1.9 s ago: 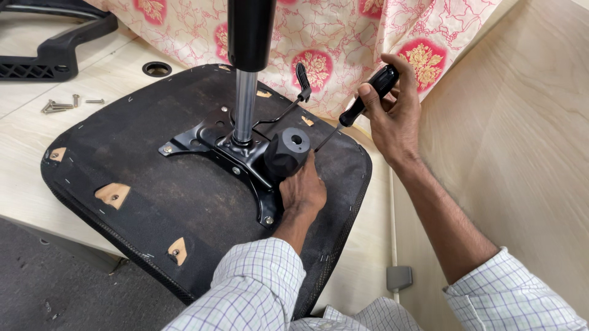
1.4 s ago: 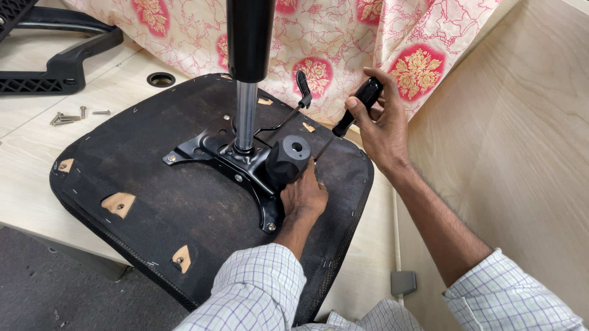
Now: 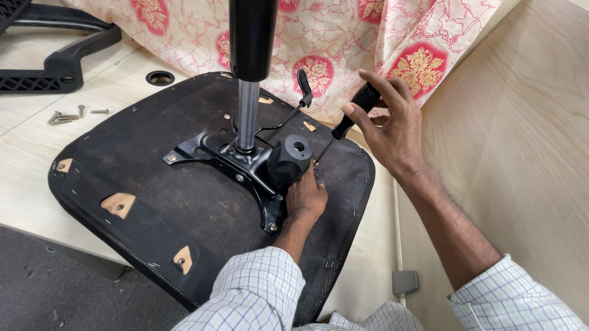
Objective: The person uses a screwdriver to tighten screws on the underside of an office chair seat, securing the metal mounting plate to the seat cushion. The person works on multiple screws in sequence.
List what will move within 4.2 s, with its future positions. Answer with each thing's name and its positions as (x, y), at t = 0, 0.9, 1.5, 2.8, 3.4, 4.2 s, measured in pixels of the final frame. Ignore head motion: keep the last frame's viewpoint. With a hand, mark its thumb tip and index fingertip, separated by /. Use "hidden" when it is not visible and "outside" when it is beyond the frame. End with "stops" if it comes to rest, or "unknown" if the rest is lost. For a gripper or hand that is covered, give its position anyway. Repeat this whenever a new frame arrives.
right hand: (347, 108)/(361, 73) (367, 88)/(359, 65) (376, 91)/(368, 66) (363, 96)/(360, 71) (362, 101)/(360, 74) (357, 100)/(360, 74)

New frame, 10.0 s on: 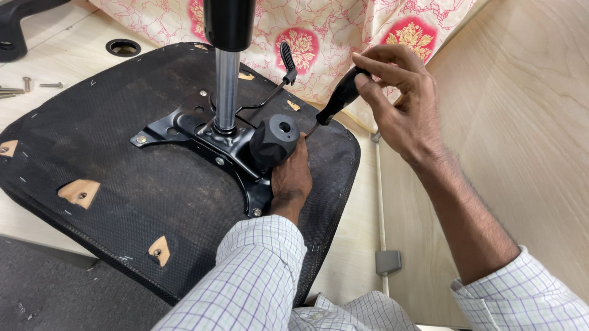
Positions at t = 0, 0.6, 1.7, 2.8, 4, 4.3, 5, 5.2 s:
right hand: (362, 82)/(357, 63) (353, 79)/(357, 55) (357, 83)/(355, 64) (365, 90)/(358, 65) (371, 87)/(368, 70) (363, 89)/(362, 70) stops

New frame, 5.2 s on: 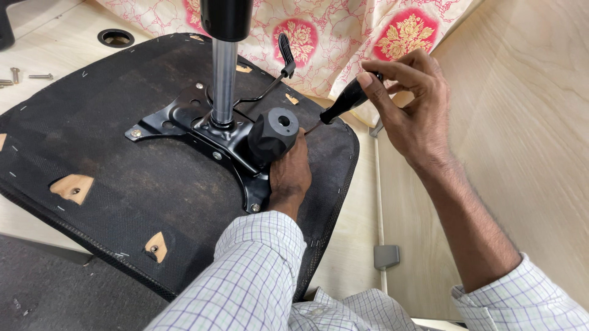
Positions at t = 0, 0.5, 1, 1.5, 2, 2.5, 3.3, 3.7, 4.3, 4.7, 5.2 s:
right hand: (363, 79)/(365, 64) (359, 82)/(363, 64) (359, 81)/(364, 64) (359, 79)/(359, 59) (356, 81)/(362, 57) (342, 86)/(354, 57) (350, 83)/(354, 58) (350, 82)/(353, 57) (344, 82)/(350, 61) (356, 82)/(357, 53) (355, 81)/(353, 58)

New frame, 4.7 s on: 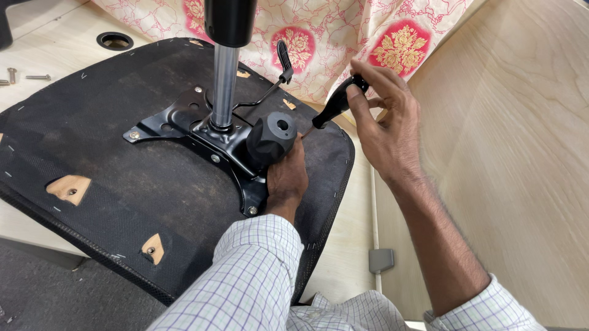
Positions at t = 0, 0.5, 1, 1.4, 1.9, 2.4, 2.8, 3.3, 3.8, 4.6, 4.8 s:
black-handled screwdriver: (332, 109) (331, 108) (332, 109) (333, 109) (335, 109) (337, 114) (342, 117) (346, 110) (351, 109) (344, 109) (343, 105)
left hand: (298, 154)/(296, 133) (298, 153)/(296, 133) (298, 154)/(296, 132) (299, 155)/(295, 133) (296, 155)/(295, 133) (299, 155)/(297, 135) (298, 158)/(297, 137) (301, 152)/(296, 140) (302, 155)/(297, 142) (303, 164)/(296, 145) (302, 168)/(299, 149)
right hand: (352, 89)/(353, 61) (351, 87)/(349, 66) (349, 89)/(354, 69) (356, 95)/(359, 70) (360, 92)/(359, 71) (342, 98)/(353, 81) (343, 101)/(357, 83) (364, 87)/(359, 67) (365, 83)/(362, 67) (360, 90)/(359, 67) (359, 86)/(359, 55)

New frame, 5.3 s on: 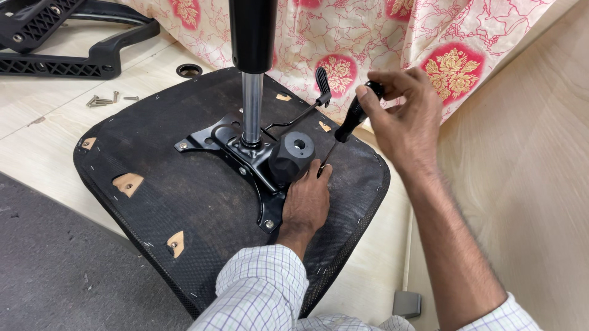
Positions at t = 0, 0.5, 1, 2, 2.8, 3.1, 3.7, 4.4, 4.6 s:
right hand: (362, 91)/(372, 76) (362, 80)/(360, 68) (354, 93)/(363, 81) (371, 96)/(372, 81) (369, 92)/(362, 78) (369, 95)/(370, 80) (365, 101)/(366, 77) (374, 93)/(377, 76) (372, 90)/(369, 72)

